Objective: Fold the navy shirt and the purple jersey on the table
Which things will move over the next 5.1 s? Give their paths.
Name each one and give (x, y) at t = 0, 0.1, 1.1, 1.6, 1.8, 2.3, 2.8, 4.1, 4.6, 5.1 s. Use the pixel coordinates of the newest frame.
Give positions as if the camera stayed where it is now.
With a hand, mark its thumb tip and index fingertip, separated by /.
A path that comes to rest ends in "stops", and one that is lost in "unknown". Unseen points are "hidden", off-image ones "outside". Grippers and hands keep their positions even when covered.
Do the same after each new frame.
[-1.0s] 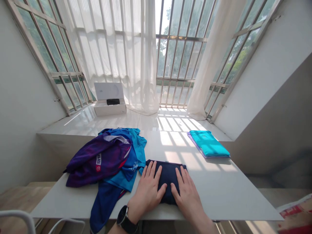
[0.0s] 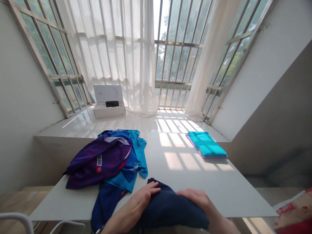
navy shirt with patterned collar: (172, 208) (178, 196) (211, 121) (209, 139) stops
purple jersey: (99, 162) (99, 162) (99, 162) (99, 162) (99, 162) (99, 162) (99, 162) (132, 170) stops
left hand: (151, 196)/(159, 188) (145, 193)/(157, 188) (156, 214)/(159, 202) (156, 214)/(159, 203) (156, 213)/(159, 202) (158, 212)/(158, 203) (161, 214)/(159, 204) (159, 158)/(159, 156) (161, 160)/(160, 158) (162, 161)/(161, 159)
right hand: (187, 206)/(177, 194) (191, 195)/(184, 186) (222, 127)/(215, 127) (216, 146)/(218, 145) unknown

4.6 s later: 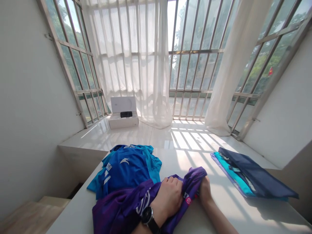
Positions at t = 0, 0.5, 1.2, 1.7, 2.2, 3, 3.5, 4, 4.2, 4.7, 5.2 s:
left hand: (182, 194)/(181, 191) (183, 196)/(182, 192) (185, 200)/(182, 195) stops
right hand: (199, 170)/(197, 178) (198, 172)/(197, 180) (196, 172)/(193, 178) stops

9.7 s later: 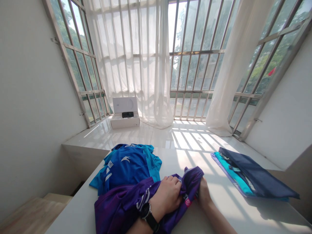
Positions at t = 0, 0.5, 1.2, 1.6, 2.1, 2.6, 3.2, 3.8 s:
purple jersey: (143, 201) (143, 201) (143, 202) (143, 201) (143, 201) (144, 203) outside hidden
left hand: (183, 196)/(181, 191) (182, 196)/(181, 191) (183, 196)/(181, 191) (183, 196)/(181, 191) (183, 196)/(181, 190) (177, 179)/(176, 181) (199, 223)/(193, 217) (197, 230)/(209, 227)
right hand: (193, 172)/(191, 177) (193, 171)/(191, 178) (193, 172)/(191, 177) (193, 171)/(191, 178) (194, 171)/(191, 177) (201, 167)/(192, 170) (211, 173)/(201, 177) unknown

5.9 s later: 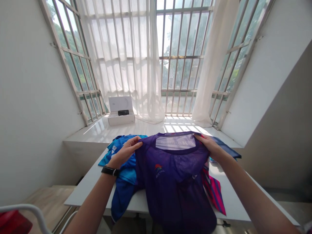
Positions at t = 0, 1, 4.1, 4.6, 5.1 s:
purple jersey: (175, 181) (163, 197) (172, 180) (153, 183) (174, 168)
left hand: (144, 143)/(141, 146) (163, 155)/(163, 155) (144, 159)/(145, 160) (112, 147)/(113, 143) unknown
right hand: (193, 135)/(191, 139) (161, 180)/(153, 165) unknown

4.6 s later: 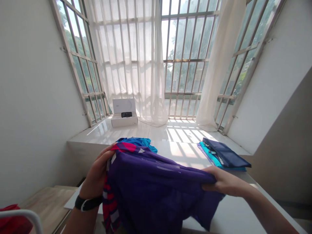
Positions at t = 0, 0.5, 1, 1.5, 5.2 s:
purple jersey: (156, 192) (178, 175) (175, 181) (173, 175) (173, 175)
right hand: (205, 189)/(202, 182) (231, 133)/(236, 125) (176, 165)/(177, 156) (173, 170)/(177, 161) (205, 173)/(206, 174)

